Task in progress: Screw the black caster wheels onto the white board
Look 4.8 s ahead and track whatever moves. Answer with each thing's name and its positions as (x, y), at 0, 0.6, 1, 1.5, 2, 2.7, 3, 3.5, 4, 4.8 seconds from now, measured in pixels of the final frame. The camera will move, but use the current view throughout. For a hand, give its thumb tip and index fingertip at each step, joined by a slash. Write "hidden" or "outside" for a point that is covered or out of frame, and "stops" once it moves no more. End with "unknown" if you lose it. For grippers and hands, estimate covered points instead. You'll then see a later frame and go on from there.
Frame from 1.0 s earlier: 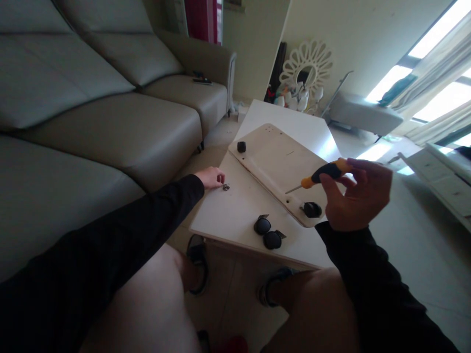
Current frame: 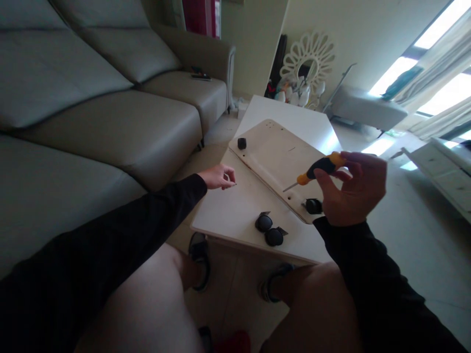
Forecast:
yellow and black screwdriver: (313, 174) (313, 175) (314, 178) (315, 176) (313, 177) (312, 177) (311, 177) (314, 175) (352, 171) (348, 180)
small metal screw: (235, 184) (259, 192) (263, 194) (262, 196) (262, 198) (262, 198) (263, 199) (265, 195) (309, 186) (309, 199)
left hand: (236, 187)/(232, 184) (259, 196)/(261, 194) (262, 196)/(265, 196) (264, 201)/(264, 197) (264, 202)/(262, 199) (266, 202)/(262, 198) (267, 204)/(263, 199) (267, 202)/(267, 193) (281, 208)/(288, 199) (306, 224)/(310, 199)
right hand: (311, 172)/(343, 155) (313, 176)/(345, 159) (319, 175)/(352, 160) (322, 173)/(356, 161) (323, 174)/(355, 161) (318, 172)/(351, 160) (319, 172)/(346, 157) (328, 171)/(353, 156) (355, 167)/(387, 156) (351, 177)/(380, 164)

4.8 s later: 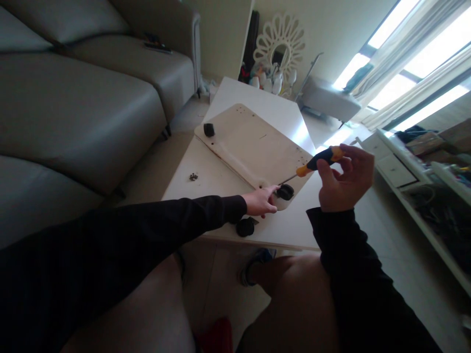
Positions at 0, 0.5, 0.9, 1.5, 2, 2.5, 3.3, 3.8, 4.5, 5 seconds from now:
yellow and black screwdriver: (312, 166) (305, 165) (307, 166) (303, 167) (301, 167) (302, 166) (294, 166) (294, 168) stops
left hand: (277, 212)/(281, 187) (284, 224)/(282, 195) (286, 223)/(282, 191) (291, 227)/(283, 194) stops
right hand: (315, 162)/(339, 148) (306, 162)/(329, 146) (308, 162)/(329, 146) (304, 163)/(327, 146) (301, 163)/(322, 147) (299, 163)/(319, 150) (298, 161)/(307, 151) unknown

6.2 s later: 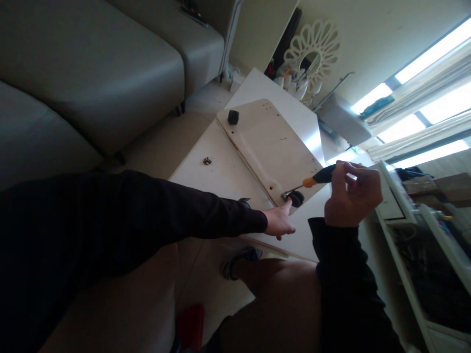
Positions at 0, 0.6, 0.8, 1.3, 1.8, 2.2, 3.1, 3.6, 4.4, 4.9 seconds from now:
yellow and black screwdriver: (318, 178) (318, 179) (319, 178) (318, 179) (318, 179) (318, 178) (322, 175) (359, 188) (312, 195) (308, 195)
black caster wheel: (296, 198) (296, 198) (296, 198) (296, 198) (296, 198) (296, 198) (296, 198) (292, 200) (283, 197) (281, 198)
left hand: (293, 234)/(289, 195) (293, 234)/(288, 195) (294, 234)/(289, 195) (294, 234)/(289, 195) (294, 234)/(289, 195) (294, 234)/(289, 195) (292, 234)/(290, 198) (280, 209)/(280, 195) (251, 160)/(245, 152) (255, 159)/(248, 151)
right hand: (335, 168)/(341, 170) (328, 171)/(342, 171) (334, 172)/(343, 165) (329, 171)/(344, 169) (327, 170)/(344, 172) (333, 169)/(345, 171) (329, 174)/(364, 164) (338, 187)/(351, 171) (303, 190)/(308, 186) (298, 192)/(301, 189)

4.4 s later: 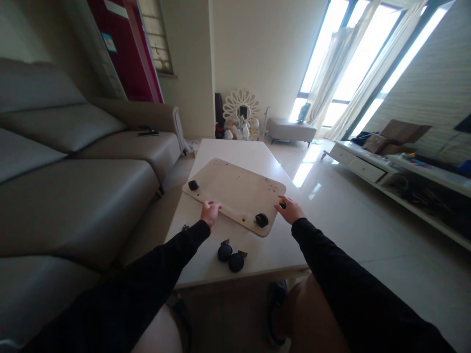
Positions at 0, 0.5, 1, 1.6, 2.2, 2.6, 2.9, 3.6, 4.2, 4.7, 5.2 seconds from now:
yellow and black screwdriver: (283, 204) (281, 206) (282, 209) (282, 210) (262, 211) (275, 196) (278, 198) (275, 202) stops
black caster wheel: (261, 220) (260, 221) (254, 216) (252, 215) (230, 210) (224, 207) (225, 207) (212, 211) (209, 210) (209, 209) (211, 213)
left hand: (220, 206)/(213, 202) (223, 204)/(216, 200) (220, 196)/(215, 192) (221, 213)/(218, 203) (211, 211)/(206, 201) (210, 213)/(209, 201) (194, 203)/(193, 196) (192, 209)/(191, 204) (207, 216)/(207, 202) (204, 217)/(207, 204) (199, 217)/(203, 207)
right hand: (274, 204)/(277, 198) (272, 207)/(274, 203) (272, 211)/(274, 206) (272, 211)/(276, 209) (249, 214)/(258, 212) (269, 195)/(272, 188) (270, 199)/(274, 193) (266, 202)/(268, 200) stops

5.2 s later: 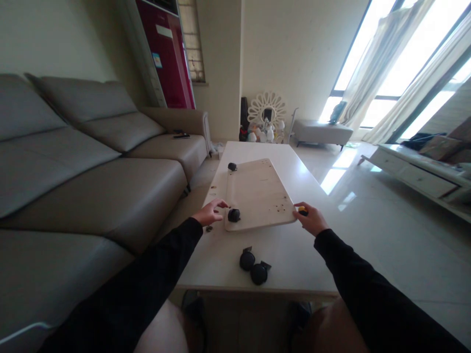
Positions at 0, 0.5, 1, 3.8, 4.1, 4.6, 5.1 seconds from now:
yellow and black screwdriver: (303, 211) (303, 210) (303, 211) (285, 217) (262, 221) (286, 205) (278, 201)
black caster wheel: (234, 216) (237, 214) (238, 213) (226, 196) (217, 189) stops
left hand: (222, 218)/(227, 209) (235, 220)/(236, 203) (233, 222)/(236, 210) (207, 211)/(204, 187) (205, 216)/(201, 195) (232, 225)/(226, 216) (232, 220)/(229, 214)
right hand: (294, 211)/(293, 208) (294, 212)/(293, 208) (293, 211)/(293, 208) (271, 225)/(276, 208) (251, 227)/(252, 208) (283, 208)/(279, 194) (275, 203)/(271, 196)

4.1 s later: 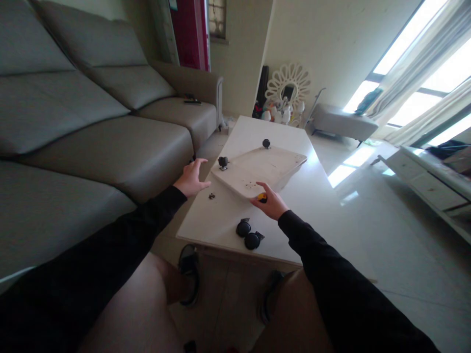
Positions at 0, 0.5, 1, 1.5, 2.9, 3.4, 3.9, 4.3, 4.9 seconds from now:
yellow and black screwdriver: (263, 198) (288, 188) (282, 183) (284, 186) (297, 190) (299, 193) (304, 195) stops
white board: (259, 172) (257, 171) (256, 170) (258, 173) (265, 184) stops
black caster wheel: (223, 162) (223, 162) (222, 162) (223, 161) (238, 163) stops
left hand: (209, 184)/(208, 164) (234, 196)/(229, 188) (234, 191)/(232, 186) (229, 187)/(227, 182) (231, 245)/(241, 243) (223, 222)/(226, 218) (209, 198)/(209, 195) stops
right hand: (251, 201)/(255, 185) (285, 190)/(283, 176) (278, 184)/(276, 177) (277, 185)/(277, 185) (289, 197)/(294, 178) (292, 199)/(295, 180) (294, 203)/(305, 177) (293, 202)/(303, 176) (291, 204)/(302, 181)

